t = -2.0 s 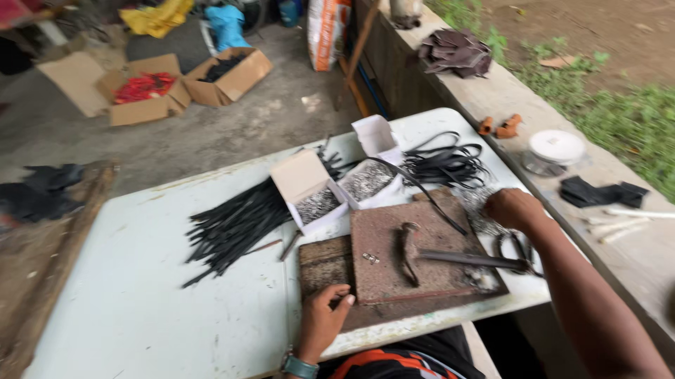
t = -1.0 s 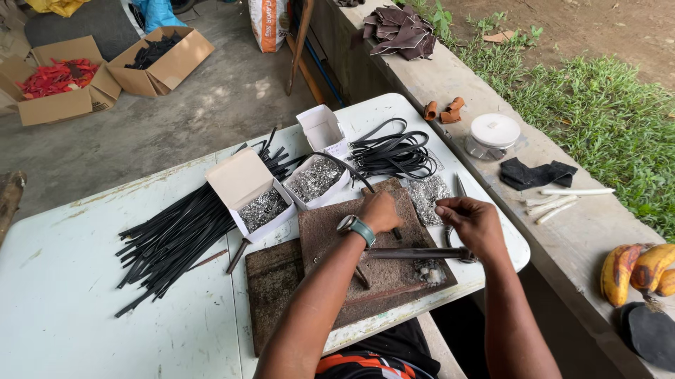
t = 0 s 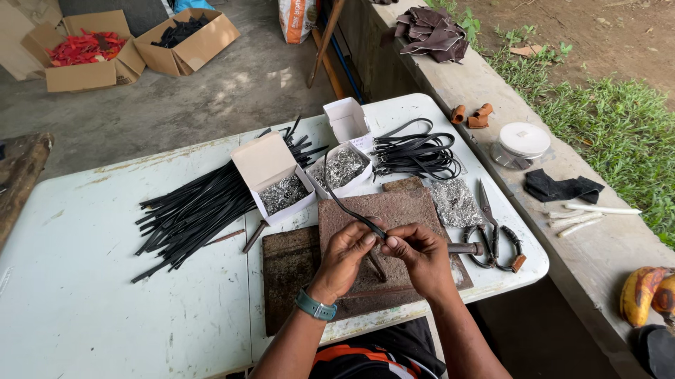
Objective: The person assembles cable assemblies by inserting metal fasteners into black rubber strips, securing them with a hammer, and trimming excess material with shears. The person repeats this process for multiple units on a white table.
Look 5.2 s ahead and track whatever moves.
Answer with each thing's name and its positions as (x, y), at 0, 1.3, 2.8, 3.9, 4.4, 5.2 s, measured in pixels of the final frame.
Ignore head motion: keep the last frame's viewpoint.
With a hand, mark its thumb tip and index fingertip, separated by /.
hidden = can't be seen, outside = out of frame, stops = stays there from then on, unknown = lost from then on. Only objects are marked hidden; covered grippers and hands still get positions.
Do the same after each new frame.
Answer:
black rubber strap: (344, 206) (328, 221) (367, 189) (392, 199) (388, 195) (388, 206)
small silver rivet post: (386, 242) (372, 248) hidden hidden hidden hidden
left hand: (372, 236)/(377, 227) (369, 244)/(365, 245) (360, 242)/(366, 242) (335, 251)/(332, 249) (338, 244)/(334, 247) (345, 242)/(346, 234)
right hand: (392, 241)/(391, 237) (372, 252)/(375, 244) (380, 239)/(379, 235) (376, 222)/(376, 217) (373, 221)/(374, 216) (376, 228)/(377, 223)

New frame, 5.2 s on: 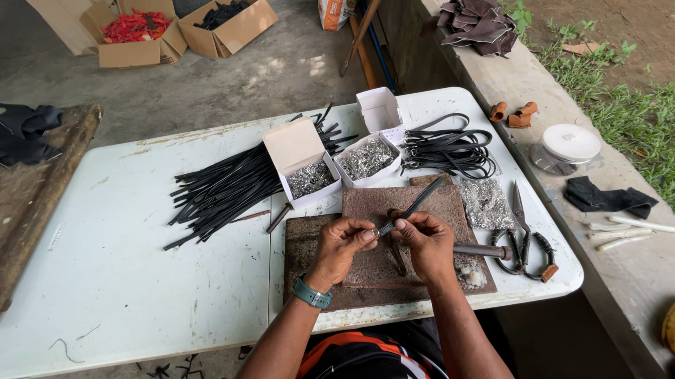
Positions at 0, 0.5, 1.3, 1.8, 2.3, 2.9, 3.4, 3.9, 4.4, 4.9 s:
black rubber strap: (417, 202) (413, 205) (415, 205) (417, 201) (396, 206) (391, 204) (442, 228) (450, 238) (373, 224) (367, 253)
left hand: (370, 234)/(371, 226) (371, 235)/(372, 229) (371, 238)/(370, 236) (372, 241)/(365, 236) (378, 242)/(373, 235) (377, 252)/(373, 248) (378, 254)/(373, 242) (381, 268)/(383, 256) (349, 246)/(353, 242) (357, 258)/(361, 255)
right hand: (402, 223)/(403, 218) (400, 226)/(400, 220) (386, 237)/(388, 233) (386, 237)/(387, 231) (386, 251)/(389, 245) (384, 254)/(388, 248) (388, 259)/(394, 253) (387, 259)/(399, 256) (429, 243)/(425, 224) (362, 266)/(358, 251)

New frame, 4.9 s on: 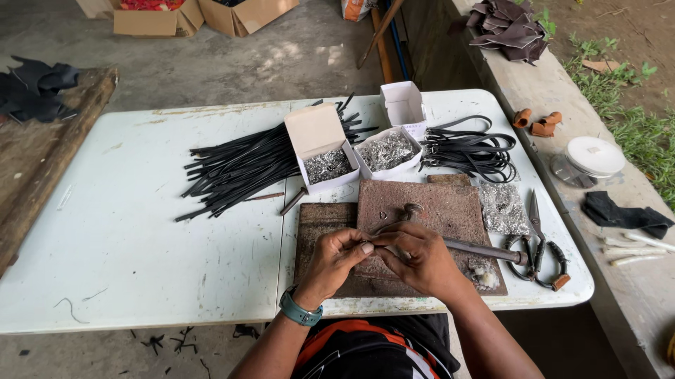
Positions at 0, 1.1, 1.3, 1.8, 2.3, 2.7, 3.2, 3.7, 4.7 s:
black rubber strap: (382, 242) (363, 273) (370, 236) (358, 238) (365, 235) (362, 243) (359, 252) (372, 261) (375, 263)
left hand: (369, 246)/(373, 243) (351, 279)/(346, 277) (336, 252)/(331, 252) (324, 258)/(324, 253) (321, 261)/(327, 252) (313, 268)/(331, 258) (312, 275)/(327, 254) (312, 277)/(327, 258) (314, 276)/(329, 261)
right hand: (377, 254)/(375, 239) (382, 267)/(371, 266) (402, 256)/(391, 249) (332, 156)/(336, 164) (331, 150)/(330, 151) (329, 239)/(324, 237) (333, 230)/(330, 230) (352, 247)/(346, 249) (330, 253)/(329, 249)

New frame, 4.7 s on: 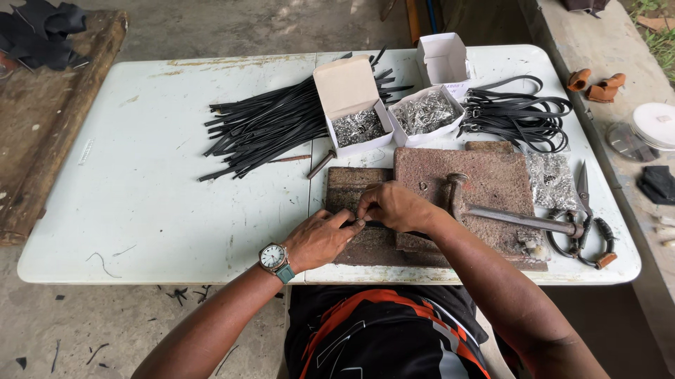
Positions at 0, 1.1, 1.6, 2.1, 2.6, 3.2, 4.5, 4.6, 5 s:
black rubber strap: (409, 231) (397, 225) (389, 223) (413, 227) stops
short metal punch rod: (321, 164) (321, 164) (321, 164) (315, 163) (352, 203) (357, 200) (327, 194) (336, 201) (347, 203)
left hand: (346, 241)/(361, 227) (346, 237)/(355, 224) (345, 237)/(354, 224) (315, 168)/(313, 166) (361, 212)/(357, 201) (362, 210)/(356, 200) (328, 199)/(331, 191) (339, 208)/(339, 201) (356, 208)/(354, 202)
right hand: (364, 219)/(363, 215) (363, 216)/(358, 204) (363, 219)/(353, 201) (370, 241)/(361, 227) (380, 249)/(365, 225) (383, 248)/(365, 225) (380, 250)/(364, 226) (378, 243)/(362, 214) (373, 250)/(359, 223)

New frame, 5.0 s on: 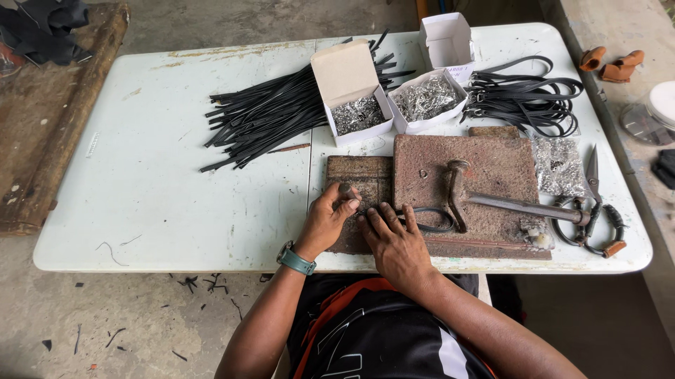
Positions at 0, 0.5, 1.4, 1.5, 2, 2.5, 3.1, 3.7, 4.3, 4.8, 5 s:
black rubber strap: (420, 219) (409, 222) (409, 222) (409, 222) (409, 222) (399, 197) (425, 194) (430, 199) (420, 211) (442, 212) (443, 208)
claw hammer with metal handle: (503, 204) (505, 204) (427, 187) (467, 171) (502, 204) (527, 208) stops
short metal punch rod: (347, 196) (359, 201) (357, 207) (349, 190) (325, 151) stops
small metal D-ring: (357, 214) (357, 214) (357, 214) (357, 214) (357, 214) (371, 205) (397, 190) (400, 197) (402, 207) (403, 214) (407, 206)
small silver rivet cap: hidden hidden hidden hidden (366, 214) (378, 206) (399, 191) (403, 196) (407, 204) (410, 210) (415, 206)
left hand: (358, 200)/(357, 194) (364, 209)/(364, 201) (365, 210)/(363, 203) (359, 206)/(358, 200) (324, 161)/(318, 156) (384, 204)/(384, 188) (394, 187)/(389, 177) (409, 211)/(414, 184) (399, 213)/(403, 205) (405, 204)/(407, 189) (402, 209)/(411, 205)
right hand: (376, 242)/(363, 215) (490, 217)/(496, 190) (436, 198)/(440, 184) (461, 185)/(477, 174) (500, 213)/(500, 192) (403, 219)/(410, 182) (411, 207)/(410, 198) (417, 209)/(418, 195) (440, 224)/(438, 207) (450, 221)/(446, 209) (449, 221)/(447, 209)

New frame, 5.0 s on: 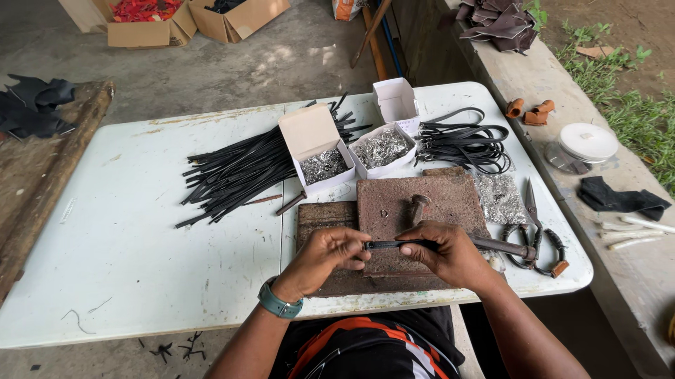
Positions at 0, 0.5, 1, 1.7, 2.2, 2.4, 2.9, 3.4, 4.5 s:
black rubber strap: (394, 244) (386, 251) (411, 223) (422, 204) (434, 247) (427, 239) (414, 239) (496, 119) (463, 137)
small metal D-ring: (365, 245) (334, 248) (351, 227) (376, 234) hidden hidden hidden hidden hidden
left hand: (358, 247)/(367, 244) (331, 247)/(330, 244) (350, 232)/(350, 225) (373, 235)/(372, 230) (376, 254)/(373, 251) (369, 247)/(366, 243) (393, 240)/(391, 233) (367, 234)/(360, 217) (322, 255)/(320, 248)
right hand: (401, 255)/(400, 244) (436, 262)/(439, 266) (469, 216)/(462, 210) (460, 180)/(451, 177) (443, 153)/(461, 97) (383, 166)/(413, 127) (409, 261)/(407, 224) (460, 124)/(460, 122) (383, 129)/(389, 137)

